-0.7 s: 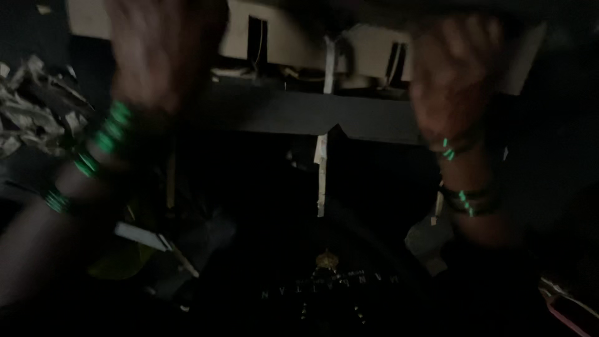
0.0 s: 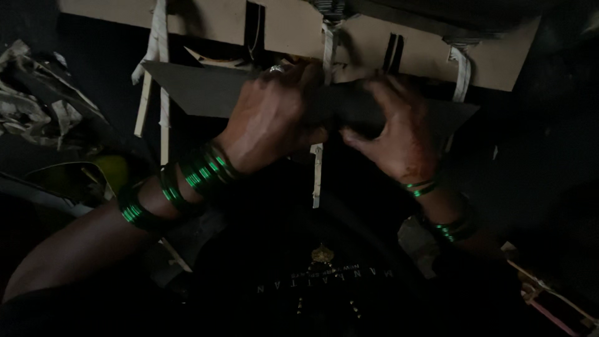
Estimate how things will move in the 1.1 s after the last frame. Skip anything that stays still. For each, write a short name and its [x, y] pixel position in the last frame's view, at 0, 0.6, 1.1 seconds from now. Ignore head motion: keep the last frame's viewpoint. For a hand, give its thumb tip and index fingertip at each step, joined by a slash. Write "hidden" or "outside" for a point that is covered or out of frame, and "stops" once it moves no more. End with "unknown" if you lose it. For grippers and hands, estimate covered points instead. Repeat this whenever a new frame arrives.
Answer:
thin dark grey metal lamination strip: [320, 103] [349, 89] [354, 73]
left hand: [321, 132]/[316, 75] [307, 121]/[327, 67] [279, 99]/[296, 63]
right hand: [342, 129]/[360, 84] [347, 123]/[371, 83] [499, 84]/[503, 68]

